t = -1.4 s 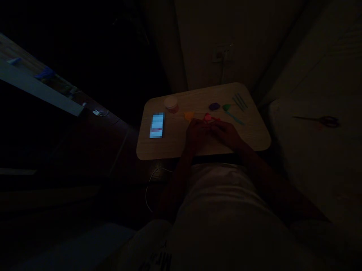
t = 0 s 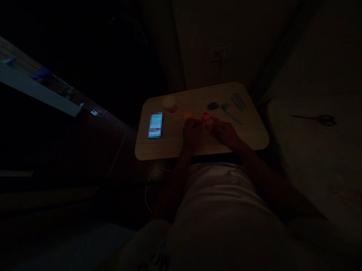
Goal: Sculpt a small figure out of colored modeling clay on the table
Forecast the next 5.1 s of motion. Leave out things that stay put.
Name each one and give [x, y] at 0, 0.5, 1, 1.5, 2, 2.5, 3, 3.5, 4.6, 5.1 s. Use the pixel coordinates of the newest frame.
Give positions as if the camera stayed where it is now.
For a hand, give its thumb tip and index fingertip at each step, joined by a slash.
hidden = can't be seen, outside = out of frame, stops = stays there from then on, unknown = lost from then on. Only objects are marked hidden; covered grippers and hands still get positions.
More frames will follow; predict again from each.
right hand: [212, 123]/[215, 135] [208, 131]/[210, 128] [208, 130]/[211, 132] [211, 124]/[214, 136] [208, 130]/[209, 129] [208, 131]/[206, 126] [208, 131]/[206, 127] [208, 130]/[205, 127] [207, 131]/[207, 130] [207, 131]/[213, 132]

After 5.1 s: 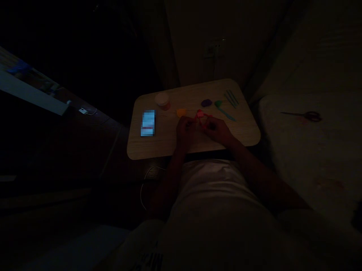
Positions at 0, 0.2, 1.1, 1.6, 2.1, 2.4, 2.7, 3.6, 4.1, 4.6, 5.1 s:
right hand: [201, 129]/[207, 130] [201, 126]/[207, 130] [202, 125]/[203, 127] [203, 123]/[202, 129] [200, 127]/[203, 130] [199, 129]/[200, 128] [201, 126]/[199, 127] [200, 130]/[204, 129] [201, 126]/[205, 130] [202, 124]/[204, 130] [200, 126]/[203, 128]

